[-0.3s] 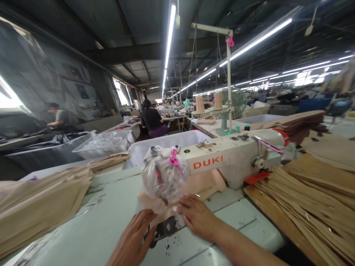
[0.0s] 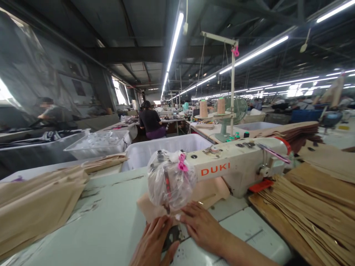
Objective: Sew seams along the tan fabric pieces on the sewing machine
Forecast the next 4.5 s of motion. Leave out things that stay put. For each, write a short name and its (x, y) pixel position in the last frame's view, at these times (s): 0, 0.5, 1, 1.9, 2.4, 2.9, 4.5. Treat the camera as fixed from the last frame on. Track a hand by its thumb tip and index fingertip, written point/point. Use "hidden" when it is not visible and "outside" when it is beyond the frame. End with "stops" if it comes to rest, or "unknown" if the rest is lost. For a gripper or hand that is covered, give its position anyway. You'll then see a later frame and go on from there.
left hand: (174, 241)/(173, 220) (173, 241)/(170, 215) (173, 244)/(171, 214) (173, 241)/(170, 212) (173, 241)/(170, 213) (173, 242)/(172, 218) (165, 244)/(171, 212)
right hand: (186, 224)/(176, 218) (198, 158)/(200, 164) (200, 126)/(214, 135) unknown

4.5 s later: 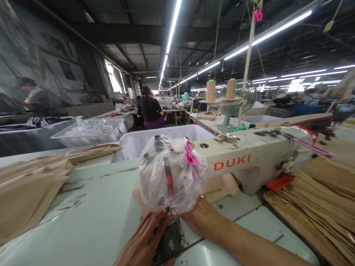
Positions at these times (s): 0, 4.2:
tan fabric panel with zipper: (200, 196) (212, 220)
left hand: (165, 253)/(173, 216) (162, 247)/(171, 221)
right hand: (177, 216)/(173, 219) (177, 259)/(177, 252)

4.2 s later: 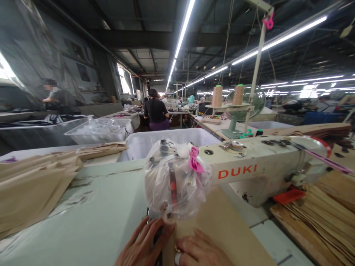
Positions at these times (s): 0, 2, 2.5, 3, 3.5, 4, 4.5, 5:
tan fabric panel with zipper: (214, 229) (214, 252) (209, 230) (207, 228) (201, 217) (202, 215) (201, 226) outside
right hand: outside/(176, 259) (181, 243)/(174, 227) (184, 248)/(172, 232) (183, 237)/(171, 235) (184, 230)/(170, 227) (185, 226)/(173, 223) unknown

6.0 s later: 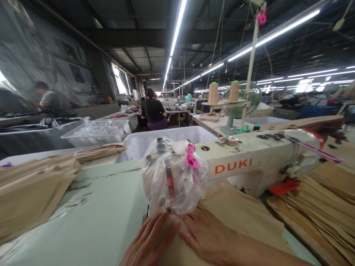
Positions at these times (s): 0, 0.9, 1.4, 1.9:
tan fabric panel with zipper: (219, 229) (223, 232) (218, 254) outside
right hand: (181, 233)/(171, 217) (179, 231)/(171, 210) (306, 145)/(307, 144) (213, 242)/(216, 248)

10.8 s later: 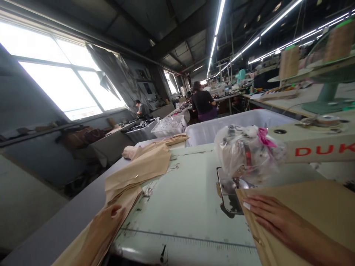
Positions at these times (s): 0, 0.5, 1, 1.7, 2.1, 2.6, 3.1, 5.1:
tan fabric panel with zipper: (305, 222) (309, 227) (335, 246) outside (350, 243) (351, 258) (352, 259) (333, 221)
tan fabric panel with folded edge: (97, 233) (109, 216) (122, 197) (221, 213) (222, 209) (215, 215) (216, 222) hidden
right hand: (255, 218)/(242, 205) (255, 218)/(243, 205) (255, 222)/(241, 205) (260, 234)/(244, 206) (267, 237)/(244, 215) (263, 242)/(244, 210) (259, 239)/(243, 209) (253, 203)/(240, 187)

